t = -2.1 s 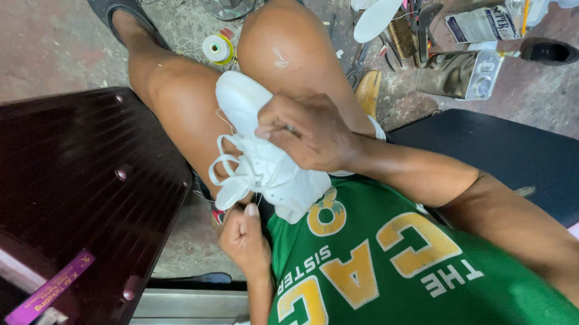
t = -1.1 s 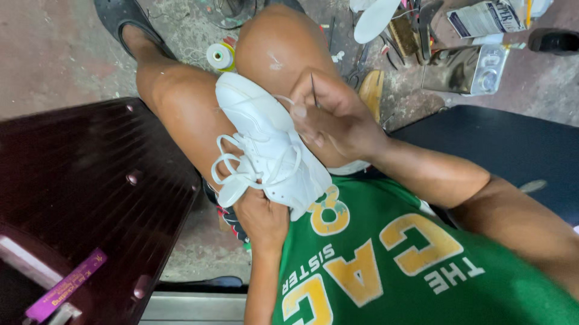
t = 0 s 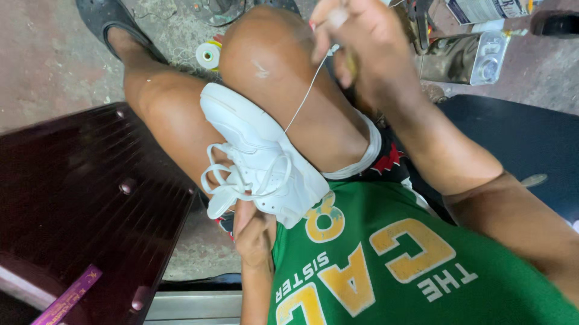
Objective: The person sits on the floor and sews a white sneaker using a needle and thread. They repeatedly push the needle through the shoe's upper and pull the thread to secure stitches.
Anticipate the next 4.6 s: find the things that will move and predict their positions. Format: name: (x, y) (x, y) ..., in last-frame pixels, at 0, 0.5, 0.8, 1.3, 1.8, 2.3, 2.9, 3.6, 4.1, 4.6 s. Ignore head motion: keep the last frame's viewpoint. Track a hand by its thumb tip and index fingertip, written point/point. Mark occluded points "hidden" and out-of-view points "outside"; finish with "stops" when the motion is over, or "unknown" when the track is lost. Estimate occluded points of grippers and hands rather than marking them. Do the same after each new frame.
white sneaker: (262, 155) (256, 155) (257, 156) (255, 154) (254, 149) (261, 148) (261, 148) (261, 165) (256, 169) (258, 174)
brass-handled stitching needle (awl): (349, 61) (291, 136) (289, 137) (288, 135) hidden hidden hidden (306, 138) (305, 140) (307, 147)
white thread: (306, 95) (298, 106) (305, 100) (305, 99) (304, 89) (305, 92) (316, 91) (231, 229) (230, 236) (240, 249)
left hand: (268, 212)/(261, 171) (256, 178)/(254, 151) (255, 178)/(256, 150) (260, 179)/(257, 150) (272, 172)/(271, 156) (280, 171)/(289, 165) (281, 168)/(283, 155) (212, 248)/(226, 242) (208, 245)/(189, 238) (233, 268)/(232, 261)
right hand: (335, 29)/(321, 29) (308, 140)/(290, 129) (302, 141)/(285, 131) (302, 139)/(283, 127) (310, 143)/(286, 125) (306, 150)/(283, 124) (291, 146)/(286, 129) (291, 150)/(293, 140) (289, 151)/(289, 143) (292, 156)/(289, 146)

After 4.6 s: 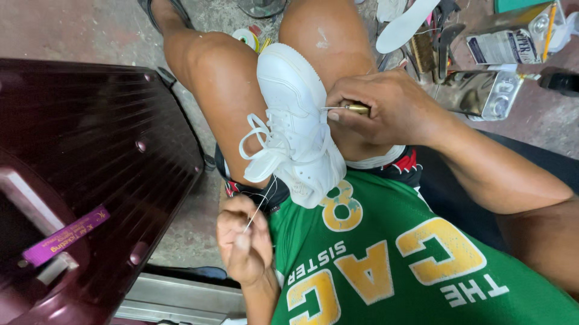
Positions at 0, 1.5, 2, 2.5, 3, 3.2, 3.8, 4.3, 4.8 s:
white sneaker: (297, 128) (299, 133) (297, 133) (302, 130) (307, 128) (307, 127) (300, 117) (328, 97) (338, 96)
brass-handled stitching needle (awl): (353, 108) (334, 108) hidden hidden hidden hidden hidden hidden (367, 97)
white thread: (260, 206) (256, 197) (258, 202) (258, 202) (262, 200) (262, 199) (357, 70) (356, 89) (369, 83)
left hand: (250, 223)/(250, 216) (297, 137)/(296, 116) (301, 139)/(293, 119) (300, 134)/(299, 115) (318, 135)/(309, 113) (314, 134)/(306, 114) (293, 166)/(297, 149) (352, 130)/(340, 108) (362, 104)/(355, 93)
right hand: (335, 115)/(334, 104) (344, 111)/(326, 105) (352, 122)/(334, 108) (344, 119)/(343, 110) (333, 115)/(363, 99) (331, 111)/(369, 96) (383, 60)/(419, 46) (378, 100)/(401, 86) (375, 102)/(381, 86)

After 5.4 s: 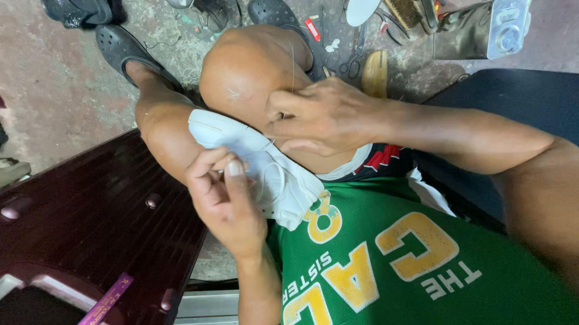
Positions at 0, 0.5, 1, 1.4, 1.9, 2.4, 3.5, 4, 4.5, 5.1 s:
white sneaker: (258, 164) (248, 164) (255, 159) (256, 159) (248, 164) (250, 162) (245, 162) (256, 161) stops
brass-handled stitching needle (awl): (284, 117) (301, 145) (299, 144) (298, 144) (296, 143) (291, 133) (282, 134) (303, 130) (286, 138) (285, 130)
white thread: (270, 143) (275, 158) (277, 100) (283, 99) (282, 140) (246, 225) (254, 219) (276, 101) (270, 98) (260, 170)
left hand: (234, 166)/(222, 155) (282, 165)/(241, 125) (292, 157)/(227, 123) (278, 181)/(244, 149) (252, 210)/(230, 207) (216, 247)/(230, 241) (241, 238)/(234, 237) (273, 193)/(272, 184) (264, 194)/(267, 218) (270, 190)/(268, 182)
right hand: (285, 151)/(280, 129) (282, 167)/(280, 154) (338, 17)/(335, 15) (290, 151)/(270, 135) (276, 167)/(254, 136) (272, 159)/(254, 125) (259, 159)/(241, 121) (314, 158)/(270, 106) (290, 148)/(296, 134) (258, 149)/(270, 148)

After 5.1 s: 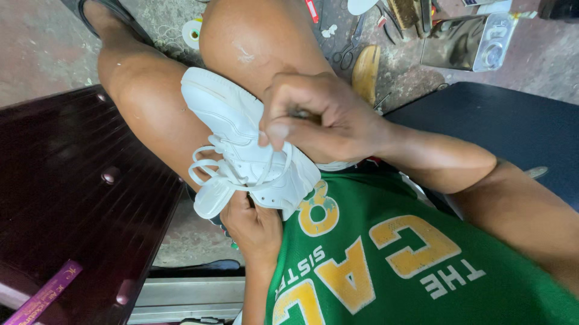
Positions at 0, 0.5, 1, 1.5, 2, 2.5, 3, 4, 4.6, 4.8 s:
white sneaker: (247, 146) (253, 149) (248, 154) (247, 144) (247, 143) (245, 140) (244, 139) (244, 135) (254, 139) (245, 151)
brass-handled stitching needle (awl): (306, 116) (262, 139) (333, 70) (324, 123) (279, 123) (277, 121) (269, 120) hidden hidden (277, 127)
white thread: (270, 158) (282, 131) (293, 109) (294, 74) (294, 72) (295, 69) (292, 67) (285, 72) (240, 188) (231, 214)
left hand: (263, 181)/(260, 171) (270, 179)/(267, 192) (237, 187)/(214, 146) (238, 172)/(237, 132) (236, 170)/(239, 134) (241, 171)/(241, 133) (242, 166)/(244, 132) (260, 158)/(268, 139) (257, 181)/(270, 172) (213, 230)/(230, 223)
right hand: (273, 133)/(284, 134) (235, 147)/(257, 141) (337, 31)/(319, 54) (300, 129)/(282, 114) (290, 128)/(272, 118) (292, 128)/(273, 114) (289, 132)/(271, 111) (289, 132)/(277, 111) (282, 134)/(274, 129) (287, 135)/(287, 126)

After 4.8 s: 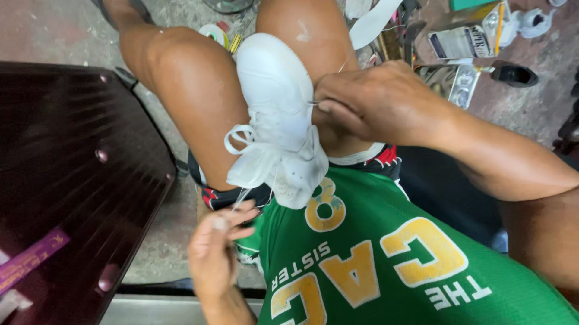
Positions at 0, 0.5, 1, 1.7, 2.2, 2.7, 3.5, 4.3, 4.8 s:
white sneaker: (280, 125) (288, 127) (278, 124) (268, 133) (265, 134) (265, 135) (269, 139) (315, 112) (255, 124)
brass-handled stitching needle (awl): (317, 104) (352, 101) (339, 101) (316, 102) (321, 100) hidden hidden hidden (382, 96)
white thread: (239, 200) (263, 195) hidden hidden hidden (333, 73) (330, 97) (353, 85) (307, 117)
left hand: (219, 214)/(236, 211) (253, 193)/(245, 187) (258, 190)/(267, 191) (277, 153)/(272, 132) (269, 149)/(271, 132) (286, 157)/(275, 134) (271, 172)/(268, 151) (327, 110)/(324, 97) (279, 145)/(249, 97)
right hand: (325, 113)/(326, 104) (336, 110)/(334, 101) (323, 112)/(324, 100) (329, 112)/(322, 100) (330, 109)/(327, 98) (325, 114)/(332, 106) (353, 89)/(386, 70) (360, 146)/(368, 114) (376, 111)/(373, 109)

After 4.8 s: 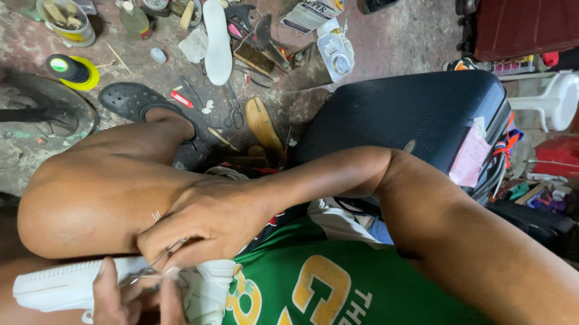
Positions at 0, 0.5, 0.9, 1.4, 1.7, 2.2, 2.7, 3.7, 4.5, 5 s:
white sneaker: (127, 287) (142, 294) (134, 298) (133, 321) (153, 278) (145, 296) (143, 297) (136, 295) (157, 275) (155, 271)
brass-handled stitching needle (awl): (176, 246) (176, 249) (176, 251) (176, 254) (171, 246) (173, 250) (166, 248) (164, 249) (178, 255) (173, 246)
white thread: (149, 274) (139, 212) (147, 216) (146, 268) (167, 233) outside outside outside (136, 265) (144, 198)
left hand: (166, 279)/(102, 270) (189, 280)/(73, 296) (185, 268)/(66, 295) outside (184, 316)/outside outside outside outside (181, 300)/(184, 288) (184, 301)/(178, 298)
right hand: (172, 274)/(177, 262) (136, 173)/(113, 154) (201, 237)/(163, 227) (171, 267)/(126, 256) (167, 272)/(125, 252) (163, 281)/(118, 258) (159, 283)/(115, 260) (151, 288)/(112, 254) (192, 279)/(108, 262) (173, 259)/(179, 241)

